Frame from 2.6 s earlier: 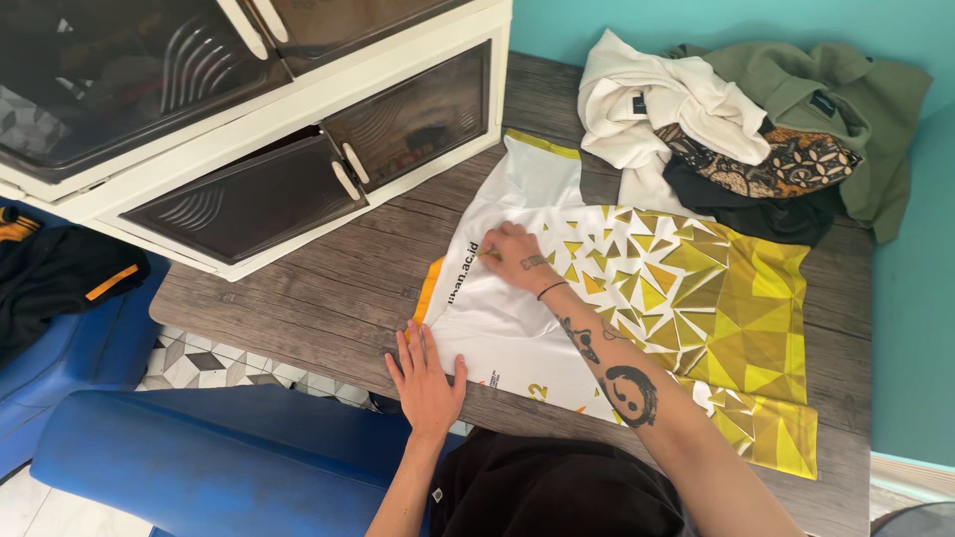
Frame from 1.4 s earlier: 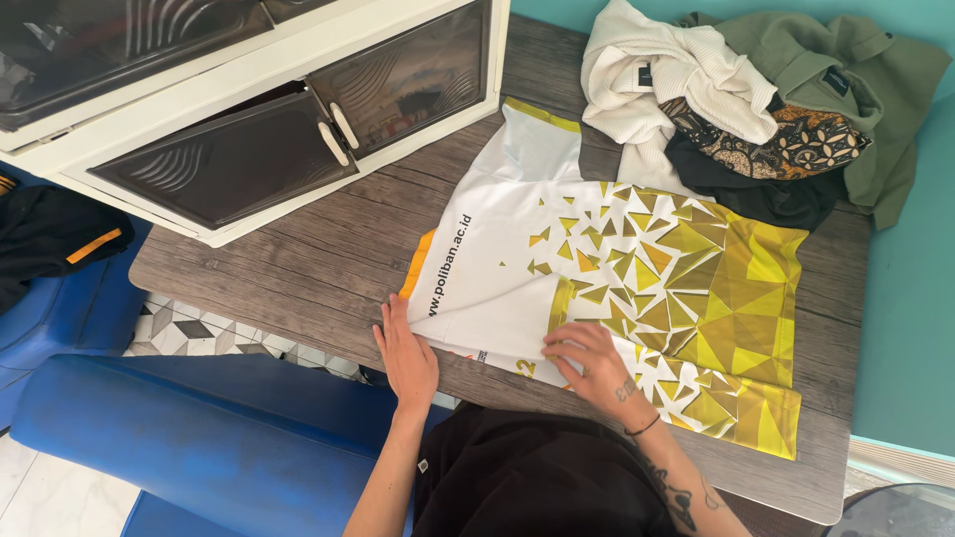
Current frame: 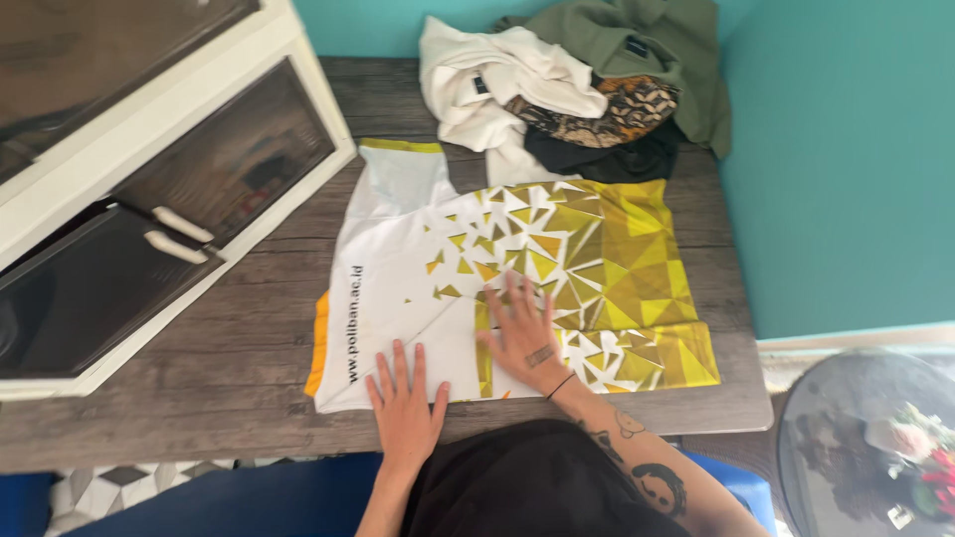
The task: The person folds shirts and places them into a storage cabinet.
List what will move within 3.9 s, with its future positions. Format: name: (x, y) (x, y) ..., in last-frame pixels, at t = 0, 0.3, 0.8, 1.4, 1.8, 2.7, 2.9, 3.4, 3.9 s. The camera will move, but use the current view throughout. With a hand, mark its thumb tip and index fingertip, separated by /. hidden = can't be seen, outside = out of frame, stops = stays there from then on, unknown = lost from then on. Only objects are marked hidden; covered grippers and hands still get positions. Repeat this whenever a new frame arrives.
white and yellow patterned jersey: (507, 283) (508, 287) (511, 287) (509, 294) (529, 306) (525, 303) (521, 314) (526, 336) (531, 338)
left hand: (446, 384)/(417, 345) (470, 362)/(462, 322) (470, 369)/(454, 326) (483, 382)/(470, 340) (459, 306)/(446, 269) (385, 148)/(383, 135) (374, 210)/(367, 207) (390, 357)/(395, 334) (388, 360)/(394, 342)
right hand: (479, 334)/(490, 287) (479, 358)/(495, 311) (605, 355)/(623, 313) (660, 357)/(692, 320) (655, 299)/(688, 266) (654, 215)/(658, 206) (662, 247)/(666, 240) (673, 323)/(670, 311) (560, 332)/(557, 301)

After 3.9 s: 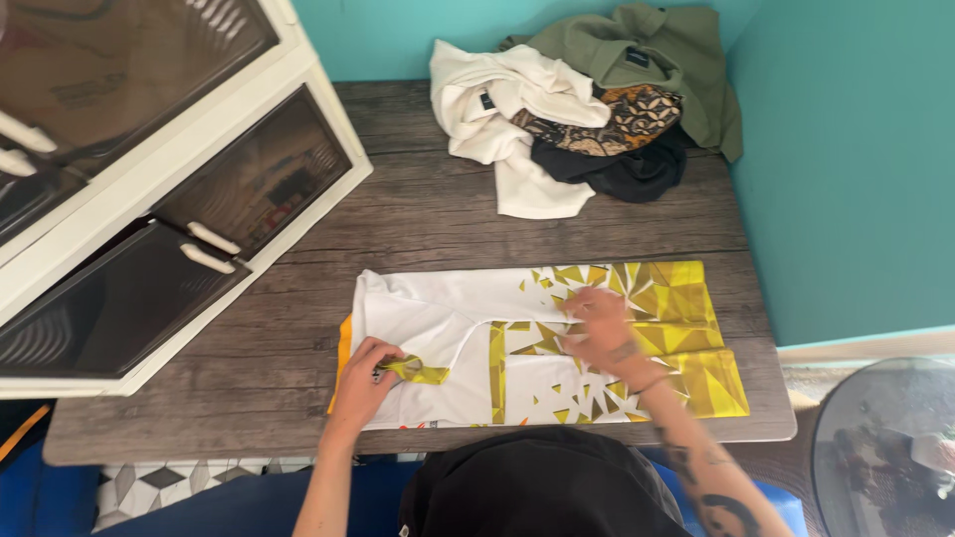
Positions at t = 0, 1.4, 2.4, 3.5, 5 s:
left hand: (394, 373)/(400, 354) (373, 287)/(359, 299) (351, 315)/(355, 293) (357, 299)/(355, 296) (416, 301)/(413, 277)
right hand: (563, 340)/(559, 308) (377, 412)/(379, 396) (389, 408)/(381, 400) (466, 292)/(466, 288) (453, 322)/(454, 288)

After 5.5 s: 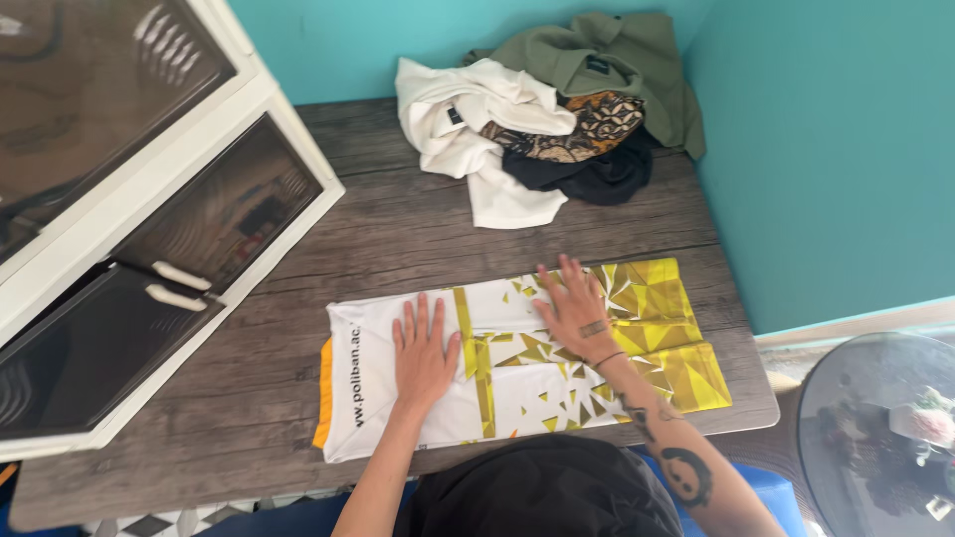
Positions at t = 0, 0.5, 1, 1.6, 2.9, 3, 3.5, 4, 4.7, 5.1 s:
white and yellow patterned jersey: (519, 358) (518, 357) (522, 349) (527, 346) (502, 355) (502, 356) (486, 355) (472, 348) (461, 353) (464, 352)
left hand: (457, 334)/(438, 299) (460, 332)/(444, 296) (475, 338)/(452, 293) (503, 365)/(486, 326) (660, 285)/(667, 271) (664, 283)/(672, 264) (609, 274)/(616, 265) (496, 280)/(493, 279) (443, 317)/(431, 301) (492, 371)/(452, 335)
right hand: (536, 303)/(542, 266) (640, 276)/(643, 245) (654, 264)/(664, 233) (574, 361)/(581, 320) (695, 384)/(712, 383) (697, 385)/(715, 384) (633, 399)/(636, 388) (501, 404)/(512, 392) (509, 378)/(514, 373) (544, 288)/(547, 270)

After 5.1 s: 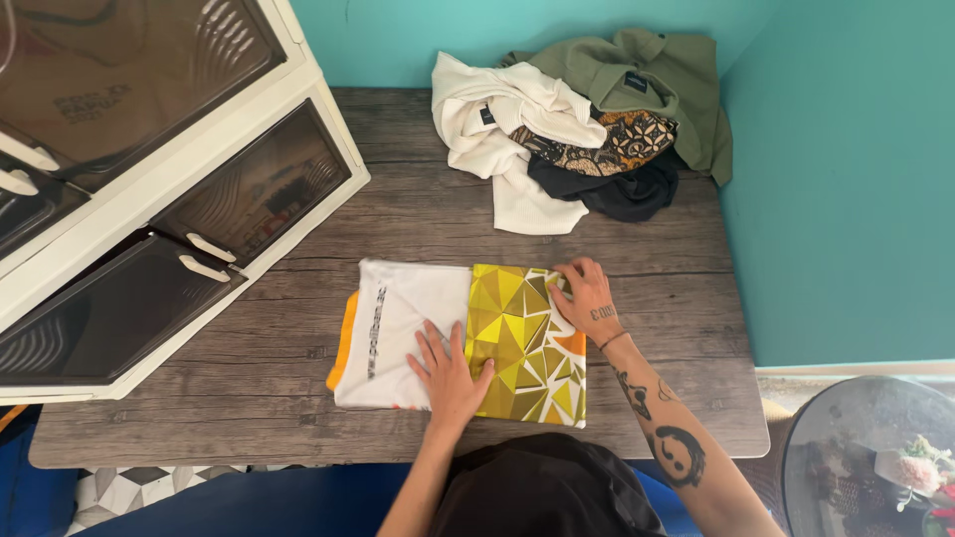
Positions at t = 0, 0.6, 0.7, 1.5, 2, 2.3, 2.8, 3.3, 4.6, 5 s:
white and yellow patterned jersey: (466, 340) (482, 318) (489, 318) (460, 325) (458, 320) (457, 317) (456, 318) (456, 318) (459, 326) (459, 326)
left hand: (491, 362)/(456, 323) (466, 348)/(478, 278) (472, 340)/(479, 274) (464, 375)/(440, 337) (474, 359)/(460, 322) (447, 359)/(416, 325) (472, 401)/(458, 365) (443, 422)/(419, 382) (415, 467)/(415, 452) (416, 465)/(417, 453)
right hand: (552, 286)/(556, 269) (567, 385)/(584, 385) (563, 399)/(583, 400) (485, 365)/(495, 315) (474, 353)/(472, 310) (493, 340)/(502, 296) (482, 387)/(480, 348) (505, 385)/(509, 338) (570, 421)/(564, 402) (568, 420)/(562, 404)

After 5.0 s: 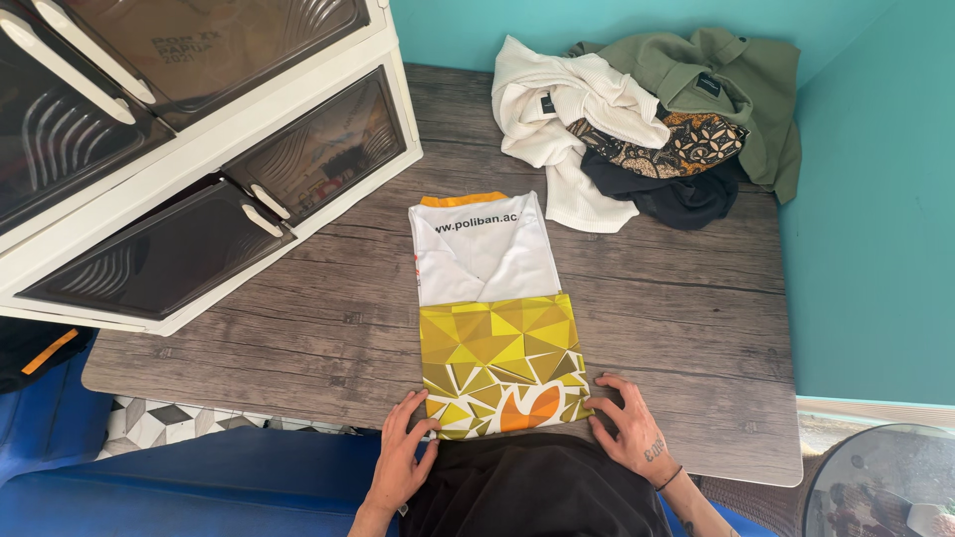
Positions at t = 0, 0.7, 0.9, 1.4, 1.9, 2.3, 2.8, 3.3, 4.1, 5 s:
white and yellow patterned jersey: (495, 313) (495, 315) (495, 316) (496, 313) (509, 345) (510, 354) (502, 329) (500, 329) (563, 350) (566, 357)
left hand: (435, 442)/(438, 430) (434, 435)/(437, 426) (433, 435)/(437, 427) (432, 434)/(435, 430) (433, 454)/(436, 444) (423, 355)/(426, 349) (421, 286)/(420, 279) (441, 354)/(419, 336) (491, 357)/(486, 361) (509, 306)/(500, 307)
right hand: (592, 423)/(589, 406) (591, 415)/(591, 405) (593, 414)/(591, 406) (595, 419)/(591, 403) (632, 440)/(629, 429) (605, 335)/(605, 326) (560, 270)/(566, 265) (567, 340)/(581, 329) (626, 394)/(636, 400) (644, 336)/(650, 343)

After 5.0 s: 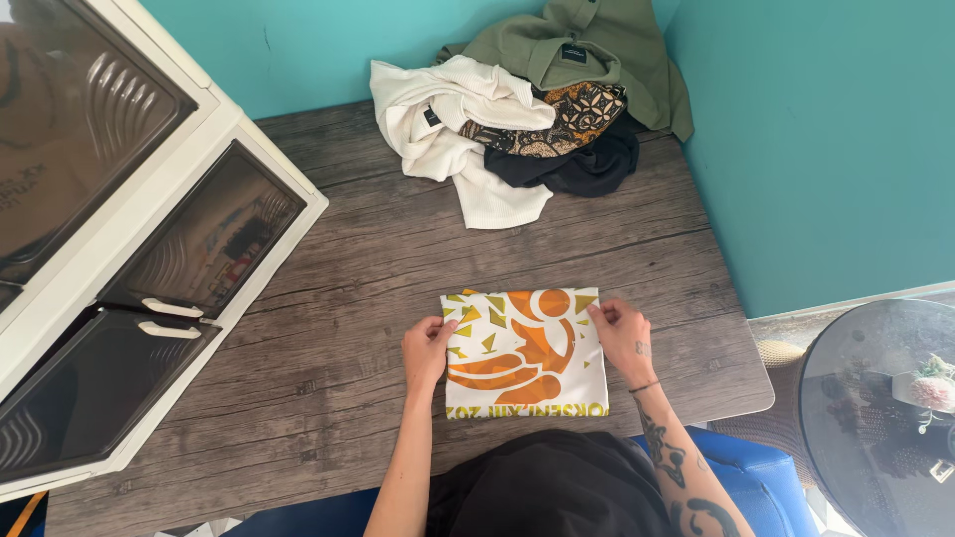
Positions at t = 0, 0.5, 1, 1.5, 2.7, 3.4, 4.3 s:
left hand: (455, 323)/(448, 325) (461, 327)/(451, 308) (515, 381)/(497, 340) (488, 371)/(450, 335) (471, 387)/(452, 353) (506, 311)/(487, 276) (523, 308)/(520, 273)
right hand: (590, 308)/(599, 311) (580, 332)/(602, 306) (522, 368)/(546, 320) (541, 339)/(569, 292) (604, 347)/(612, 315) (533, 302)/(542, 265) (577, 364)/(601, 352)

